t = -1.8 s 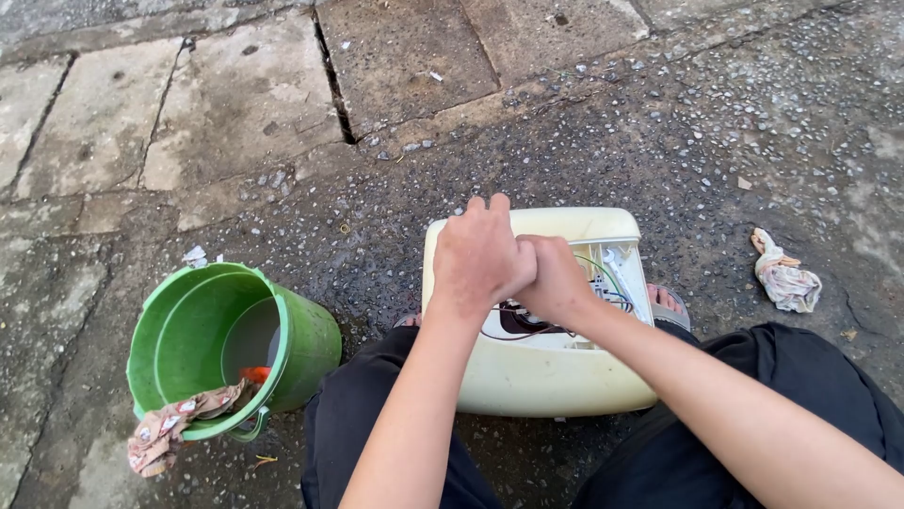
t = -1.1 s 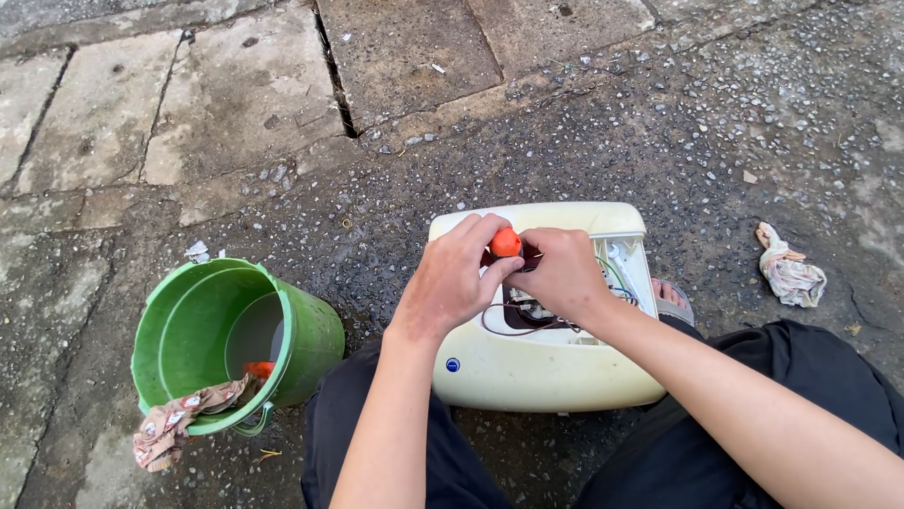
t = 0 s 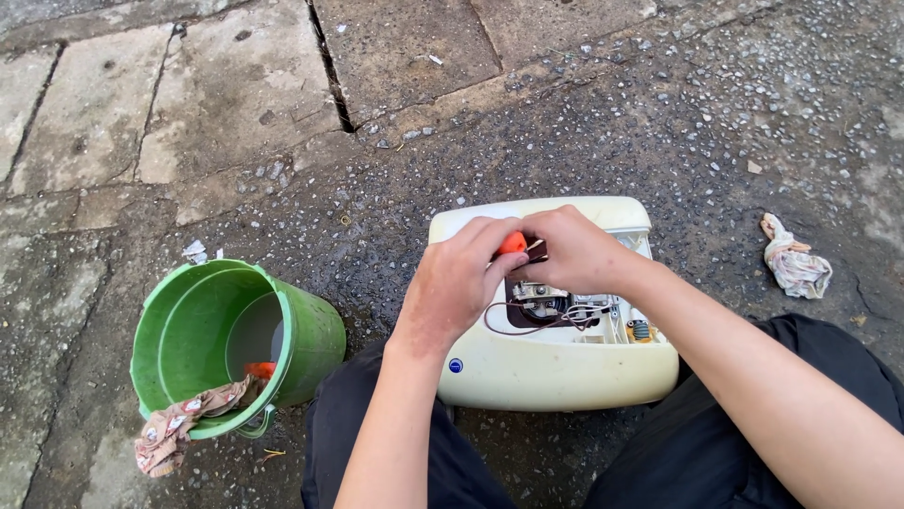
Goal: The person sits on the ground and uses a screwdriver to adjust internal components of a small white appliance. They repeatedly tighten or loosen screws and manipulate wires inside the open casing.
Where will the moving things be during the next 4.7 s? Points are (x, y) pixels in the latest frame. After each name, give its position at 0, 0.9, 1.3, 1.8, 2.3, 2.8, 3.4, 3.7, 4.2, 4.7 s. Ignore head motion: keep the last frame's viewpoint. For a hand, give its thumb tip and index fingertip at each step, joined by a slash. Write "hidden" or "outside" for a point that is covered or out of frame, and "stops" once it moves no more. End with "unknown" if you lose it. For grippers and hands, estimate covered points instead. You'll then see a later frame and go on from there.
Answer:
orange and blue screwdriver: (511, 246) (513, 247) (510, 253) (515, 246) (514, 244) (516, 238) (513, 244) (528, 239) (527, 238) (509, 250)
left hand: (522, 254)/(523, 222) (524, 254)/(509, 236) (524, 254)/(524, 230) (522, 256)/(523, 219) (532, 247)/(523, 230) (526, 249)/(526, 223) (534, 249)/(507, 235) (531, 248)/(518, 208) (537, 250)/(533, 220) (531, 252)/(507, 237)
right hand: (513, 275)/(508, 257) (503, 282)/(508, 242) (512, 274)/(499, 256) (517, 275)/(503, 247) (509, 275)/(493, 246) (511, 271)/(503, 245) (520, 278)/(496, 250) (518, 271)/(501, 239) (510, 270)/(500, 254) (510, 284)/(498, 243)

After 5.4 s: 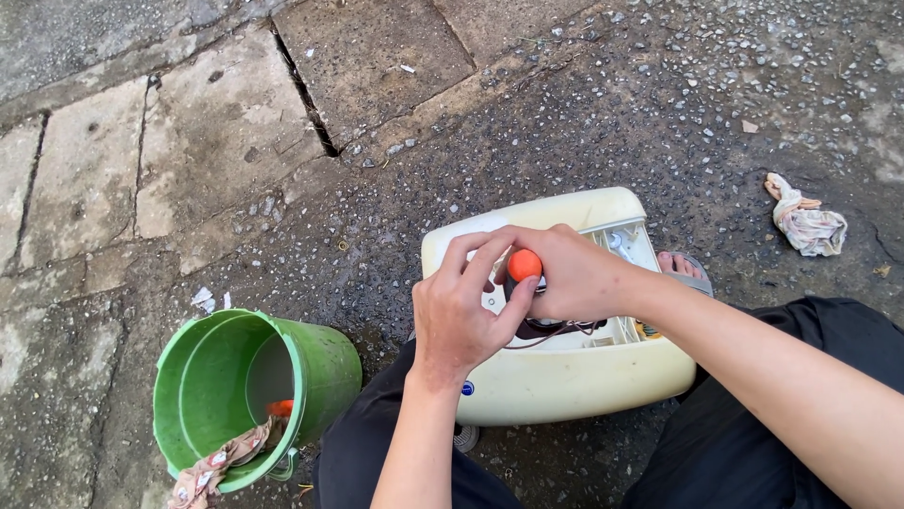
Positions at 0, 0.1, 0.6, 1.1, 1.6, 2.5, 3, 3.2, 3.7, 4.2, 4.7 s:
orange and blue screwdriver: (524, 267) (521, 268) (500, 266) (498, 272) (493, 263) (485, 278) (473, 279) (446, 273) (417, 277) (413, 273) (402, 267)
left hand: (530, 275)/(512, 238) (529, 275)/(524, 248) (526, 264)/(491, 261) (525, 263)/(495, 245) (510, 268)/(489, 245) (514, 278)/(465, 279) (501, 280)/(478, 270) (475, 269)/(453, 263) (438, 266)/(417, 275) (437, 262)/(413, 275) (429, 257)/(405, 260)
right hand: (518, 306)/(494, 273) (516, 303)/(480, 256) (506, 298)/(490, 237) (514, 305)/(481, 249) (506, 298)/(475, 252) (503, 300)/(500, 281) (521, 302)/(504, 287) (530, 294)/(517, 282) (518, 307)/(517, 298) (517, 305)/(525, 310) (480, 317)/(481, 319)

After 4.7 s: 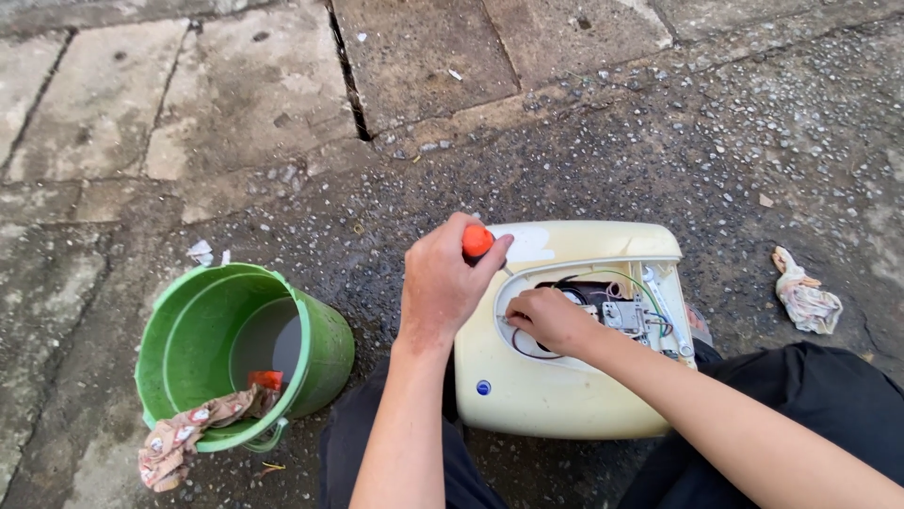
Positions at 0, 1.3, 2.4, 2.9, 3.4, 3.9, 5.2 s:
orange and blue screwdriver: (476, 246) (525, 271) (588, 437) (583, 441) (582, 440) (540, 410) (544, 405)
small metal wrench: hidden hidden (675, 366) (666, 379) (659, 373) hidden (585, 333)
left hand: (506, 241)/(479, 240) (497, 291)/(475, 275) (578, 462)/(574, 476) (575, 463)/(567, 477) (576, 463)/(564, 470) (539, 439)/(526, 435) (540, 432)/(526, 437)
right hand: (513, 318)/(512, 321) (678, 324)/(683, 313) (686, 384)/(682, 395) (681, 391)/(670, 379) (659, 365)/(706, 396) (639, 350)/(641, 371) (595, 345)/(576, 351)

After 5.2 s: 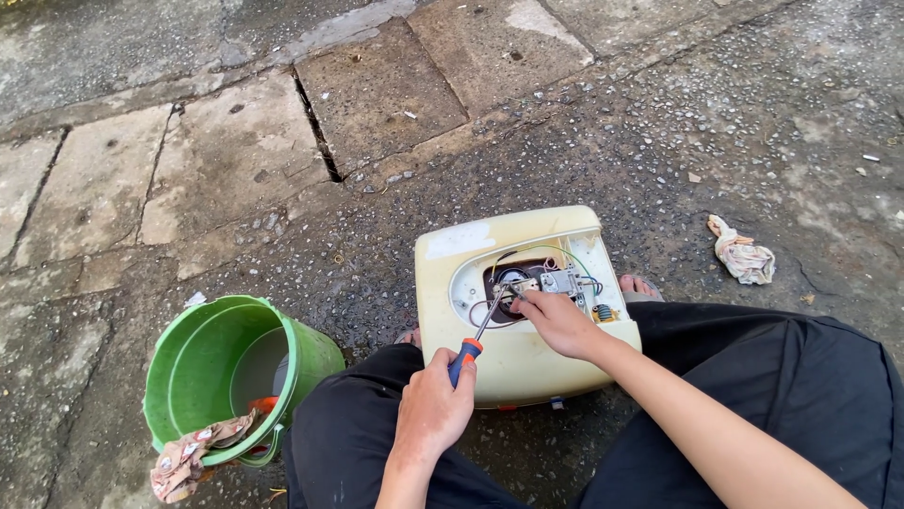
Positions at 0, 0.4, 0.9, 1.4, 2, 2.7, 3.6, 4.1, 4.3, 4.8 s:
orange and blue screwdriver: (472, 345) (483, 336) (481, 349) (490, 263) (506, 247) (518, 259) (499, 267) (481, 283) (473, 283) (484, 273)
small metal wrench: (514, 294) (504, 326) hidden hidden hidden hidden hidden hidden hidden hidden
left hand: (468, 364)/(463, 376) (481, 356)/(479, 348) (499, 339)/(496, 351) (503, 264)/(493, 266) (511, 248)/(506, 251) (522, 260)/(517, 260) (511, 268)/(505, 271) (493, 291)/(495, 286) (489, 291)/(489, 287) (499, 283)/(499, 278)
right hand: (521, 301)/(512, 312) (505, 333)/(502, 344) (499, 354)/(497, 367) (523, 292)/(517, 288) (517, 271)/(512, 275) (525, 280)/(519, 280) (517, 278)/(516, 283) (537, 262)/(521, 263) (587, 256)/(571, 259) (590, 279)/(581, 286)

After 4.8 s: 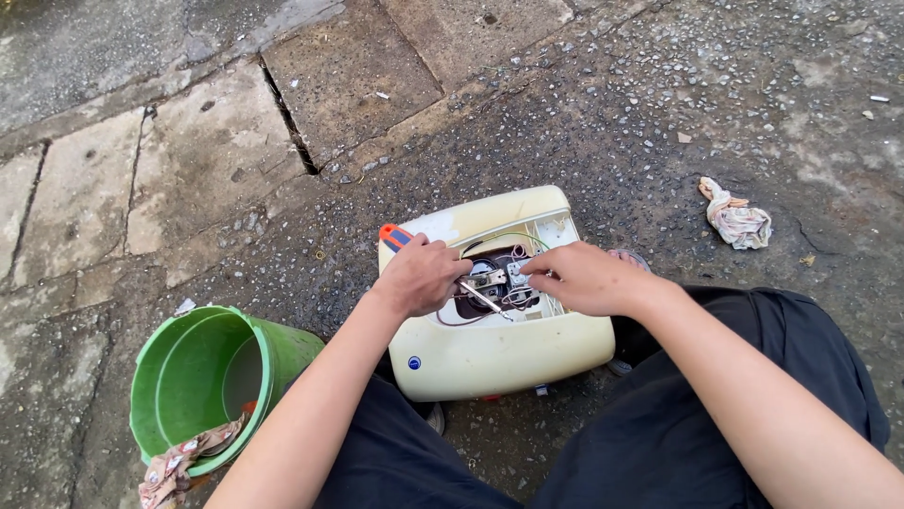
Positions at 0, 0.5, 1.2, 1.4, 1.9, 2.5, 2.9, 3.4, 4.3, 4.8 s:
orange and blue screwdriver: (441, 270) (445, 260) (448, 262) (447, 268) (442, 256) (458, 246) (450, 244) (454, 243) (445, 273) (431, 246)
left hand: (456, 280)/(457, 274) (461, 275)/(459, 269) (466, 268)/(462, 267) (465, 267)/(462, 274) (459, 257)/(458, 260) (460, 270)/(468, 264) (456, 262)/(458, 258) (463, 266)/(462, 260) (462, 270)/(458, 278) (447, 259)/(450, 252)
right hand: (535, 277)/(532, 282) (501, 314)/(512, 327) (519, 279)/(520, 293) (528, 258)/(533, 274) (526, 250)/(524, 266) (454, 332)/(469, 343) (453, 326)/(464, 340) (453, 327)/(464, 342) (524, 254)/(537, 274) (501, 298)/(497, 256)

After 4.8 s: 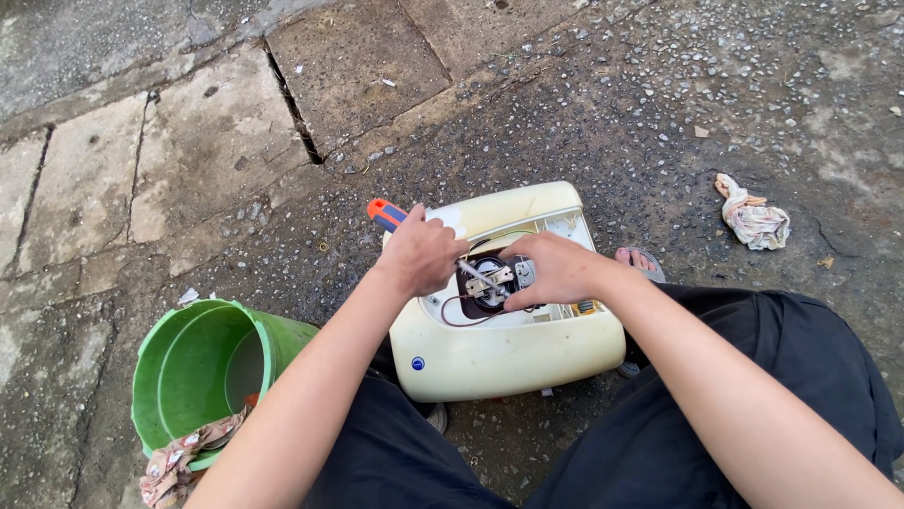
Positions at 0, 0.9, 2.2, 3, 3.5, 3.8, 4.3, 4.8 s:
orange and blue screwdriver: (435, 247) (448, 254) (455, 257) (441, 282) (452, 256) (455, 255) (444, 272) (448, 266)
left hand: (451, 261)/(454, 254) (466, 270)/(459, 262) (472, 276)/(464, 268) (459, 290)/(454, 292) (459, 272)/(461, 269) (462, 271)/(461, 271) (454, 275)/(448, 282) (458, 278)/(459, 275)
right hand: (507, 306)/(503, 261) (512, 298)/(499, 271) (501, 289)/(499, 279) stops

